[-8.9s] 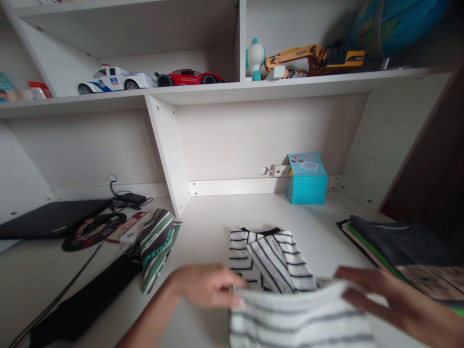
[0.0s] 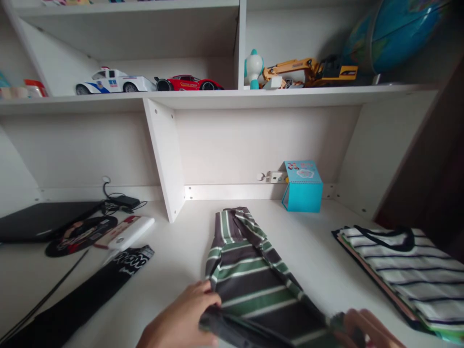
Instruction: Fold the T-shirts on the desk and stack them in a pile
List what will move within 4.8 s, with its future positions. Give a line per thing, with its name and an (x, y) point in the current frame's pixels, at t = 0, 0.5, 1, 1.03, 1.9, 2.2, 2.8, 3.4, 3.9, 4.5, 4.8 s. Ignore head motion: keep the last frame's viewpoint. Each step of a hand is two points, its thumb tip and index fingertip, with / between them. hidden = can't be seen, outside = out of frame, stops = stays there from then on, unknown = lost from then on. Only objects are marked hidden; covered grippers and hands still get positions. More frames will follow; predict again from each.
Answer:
green and dark grey striped T-shirt: (250, 278) (255, 287) (262, 263) (263, 262) (259, 280) (258, 272) (248, 263) (249, 258) (258, 274) (259, 278) (260, 278)
left hand: (207, 340)/(221, 317) (237, 252)/(238, 243) unknown

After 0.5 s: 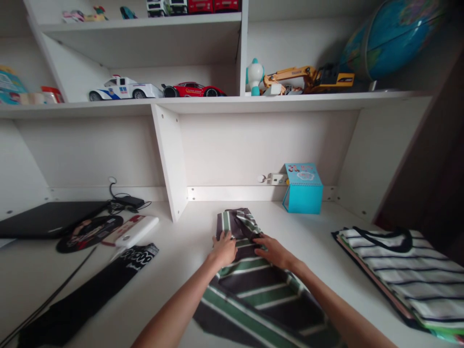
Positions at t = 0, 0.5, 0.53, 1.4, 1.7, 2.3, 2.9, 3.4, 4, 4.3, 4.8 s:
green and dark grey striped T-shirt: (255, 282) (263, 261) (263, 260) (258, 274) (259, 269) (249, 261) (250, 256) (258, 270) (260, 274) stops

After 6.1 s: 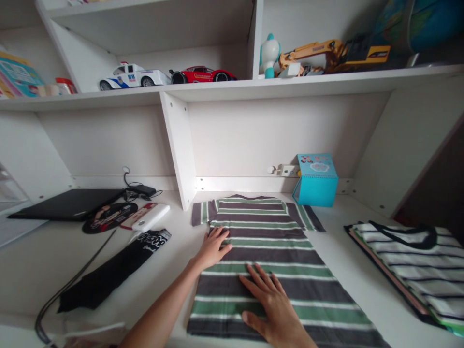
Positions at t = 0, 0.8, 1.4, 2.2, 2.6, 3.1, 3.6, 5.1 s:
green and dark grey striped T-shirt: (268, 261) (267, 259) (269, 261) (280, 261) (283, 261) (286, 266) (281, 264) (261, 261)
left hand: (232, 244)/(230, 231) (203, 212)/(195, 209) (207, 206)/(204, 203) (246, 195)/(242, 192) (247, 224)/(246, 215) (246, 225)/(250, 217) (238, 216)/(238, 205) (247, 212)/(246, 203)

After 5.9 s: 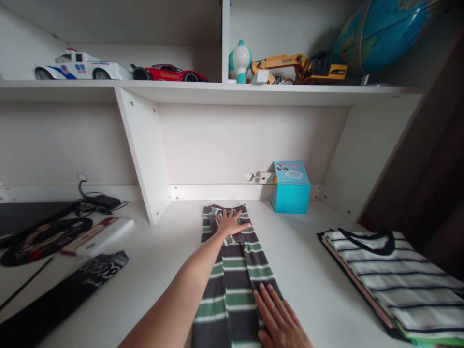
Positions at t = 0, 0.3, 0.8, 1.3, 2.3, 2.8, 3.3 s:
green and dark grey striped T-shirt: (233, 273) (233, 282) (235, 292) (234, 311) (237, 268) (243, 211) (240, 264)
left hand: (249, 224)/(241, 211) (235, 233)/(227, 221) outside/(237, 323) outside (212, 233)/(212, 230) (206, 208)/(212, 201) outside/(270, 323)

